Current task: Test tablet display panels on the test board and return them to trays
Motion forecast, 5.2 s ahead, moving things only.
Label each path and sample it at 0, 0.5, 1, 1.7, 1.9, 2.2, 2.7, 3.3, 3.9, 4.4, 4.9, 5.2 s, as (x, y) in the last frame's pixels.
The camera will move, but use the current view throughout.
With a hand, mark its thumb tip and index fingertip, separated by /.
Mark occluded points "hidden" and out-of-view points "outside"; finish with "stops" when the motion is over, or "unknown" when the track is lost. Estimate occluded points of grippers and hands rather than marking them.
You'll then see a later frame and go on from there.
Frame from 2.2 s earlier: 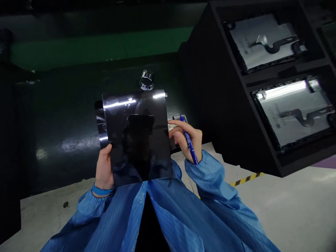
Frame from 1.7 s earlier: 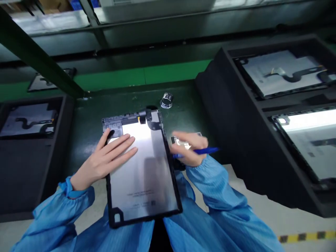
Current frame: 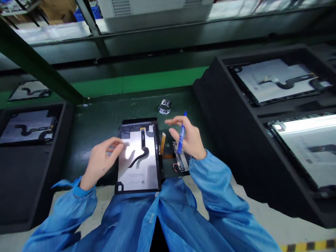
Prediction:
tablet display panel with black ribbon: (138, 157) (130, 164) (127, 68) (97, 95) stops
tablet display panel with black ribbon: (140, 121) (140, 121) (140, 121) (140, 121) (140, 121) (140, 121) (120, 147) (146, 150) stops
blue pen: (182, 133) (167, 112) (182, 150) (185, 157) (190, 157) (194, 159) (194, 162) (183, 163) stops
orange flex cable: (163, 148) (163, 148) (165, 157) (171, 146) (185, 152) (179, 153) (170, 154) (163, 155) stops
left hand: (127, 146)/(126, 149) (114, 148)/(112, 147) (119, 62)/(121, 65) (148, 178)/(150, 160) (129, 170)/(137, 158) (155, 177)/(152, 154) (112, 173)/(104, 161) (141, 144)/(142, 144) (150, 129)/(147, 139) (145, 153)/(143, 168) (154, 152)/(159, 171) (150, 152)/(148, 160)
right hand: (168, 130)/(169, 123) (165, 110)/(160, 100) (172, 154)/(170, 143) (169, 157)/(172, 152) (173, 153)/(176, 153) (179, 147)/(177, 150) (179, 150)/(180, 152) (167, 155)/(168, 156) (163, 153)/(164, 154) stops

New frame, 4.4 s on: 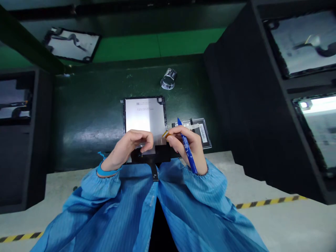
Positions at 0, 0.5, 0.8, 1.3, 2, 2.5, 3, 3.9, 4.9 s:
blue pen: (187, 146) (188, 144) (188, 145) (185, 143) (182, 144) (183, 145) (182, 145) (232, 161) (170, 162)
left hand: (146, 135)/(143, 151) (156, 134)/(161, 153) (152, 133)/(150, 142) (139, 103)/(145, 122) (157, 131)/(156, 138) (159, 132)/(157, 139) (161, 134)/(157, 142) (156, 133)/(156, 139) (135, 128)/(130, 113)
right hand: (166, 135)/(167, 138) (168, 133)/(169, 137) (167, 134)/(168, 137) (165, 133)/(166, 136) (161, 136)/(163, 139) (161, 138)/(163, 140) (160, 137)/(163, 141) (167, 147)/(173, 146) (148, 148)/(156, 158)

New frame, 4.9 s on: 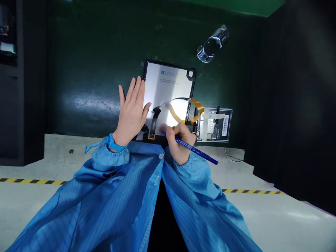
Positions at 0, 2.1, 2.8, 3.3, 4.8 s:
tablet display panel with black ribbon: (166, 102) hidden (173, 117) (178, 123) (184, 129)
blue pen: (191, 148) (231, 124) (202, 142) (281, 97) outside
clear protective film: hidden hidden (172, 117) (177, 123) (206, 150)
right hand: (167, 128)/(173, 141) (227, 112)/(221, 110) (182, 131)/(209, 106) (274, 68)/(260, 73) (279, 204)/(270, 204)

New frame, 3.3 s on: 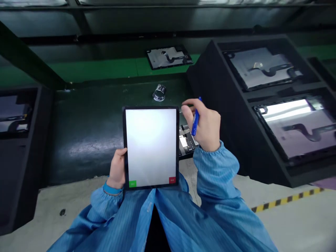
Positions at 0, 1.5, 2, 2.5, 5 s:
tablet display panel with black ribbon: (151, 147) (156, 151) (162, 145) hidden (167, 148)
blue pen: (196, 117) (252, 189) (198, 126) (197, 108) (190, 103)
clear protective film: (151, 147) (168, 162) (165, 140) (132, 136) (138, 128)
left hand: (128, 148)/(133, 149) (125, 157)/(123, 161) (140, 144)/(143, 145) unknown
right hand: (183, 106)/(182, 107) (212, 185)/(214, 189) (164, 127)/(175, 135) (170, 122)/(174, 89) (173, 95)/(174, 99)

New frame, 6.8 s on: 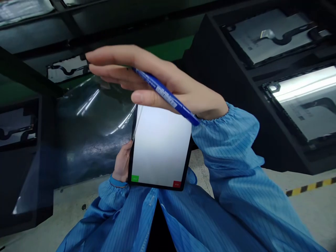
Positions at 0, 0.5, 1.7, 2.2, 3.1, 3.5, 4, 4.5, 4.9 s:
tablet display panel with black ribbon: (161, 144) (152, 140) (135, 136) (143, 158) (132, 150) (132, 150) (132, 150) (138, 151) (111, 105)
blue pen: (165, 95) (174, 142) (198, 131) (190, 132) (171, 135) (168, 137) (167, 133) (157, 92) (176, 90)
orange flex cable: hidden hidden (169, 137) (166, 136) (160, 132) (153, 139) (150, 133) (153, 144) (153, 144)
clear protective film: (92, 122) (152, 140) (135, 136) hidden hidden hidden hidden hidden hidden
left hand: (133, 140)/(142, 139) (126, 139)/(134, 136) (118, 138)/(121, 137) (124, 148)/(140, 143) (135, 133)/(143, 129) (145, 142)/(150, 145) (136, 140)/(138, 145) (120, 175)/(123, 175) (97, 127)/(96, 124)
right hand: (135, 96)/(92, 59) (151, 140)/(142, 128) (183, 124)/(179, 122) (168, 127)/(164, 124) (154, 136)/(165, 133) (152, 137)/(162, 135) (151, 127)/(158, 126) (153, 90)/(147, 80) (166, 86)/(163, 79)

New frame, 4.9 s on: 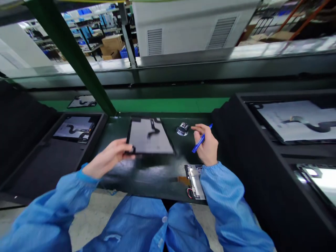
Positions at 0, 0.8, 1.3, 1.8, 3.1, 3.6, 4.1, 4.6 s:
tablet display panel with black ribbon: (150, 136) (128, 107) stops
tablet display panel with black ribbon: (75, 128) (75, 128) (76, 127) (63, 123) hidden (163, 161) stops
blue pen: (202, 139) (198, 175) (194, 177) (189, 181) (202, 187) (198, 191) (195, 191) (195, 192)
orange flex cable: (183, 181) (183, 181) (183, 181) (160, 179) (181, 173) (180, 172) stops
left hand: (134, 147)/(133, 144) (121, 125)/(122, 122) (64, 127)/(68, 131) (56, 124)/(59, 122) unknown
right hand: (194, 133)/(193, 127) (184, 169)/(183, 163) (180, 176)/(179, 166) (174, 178)/(172, 172) (186, 171)/(182, 175) (178, 174)/(176, 180) (176, 175)/(177, 183) (176, 175)/(176, 183)

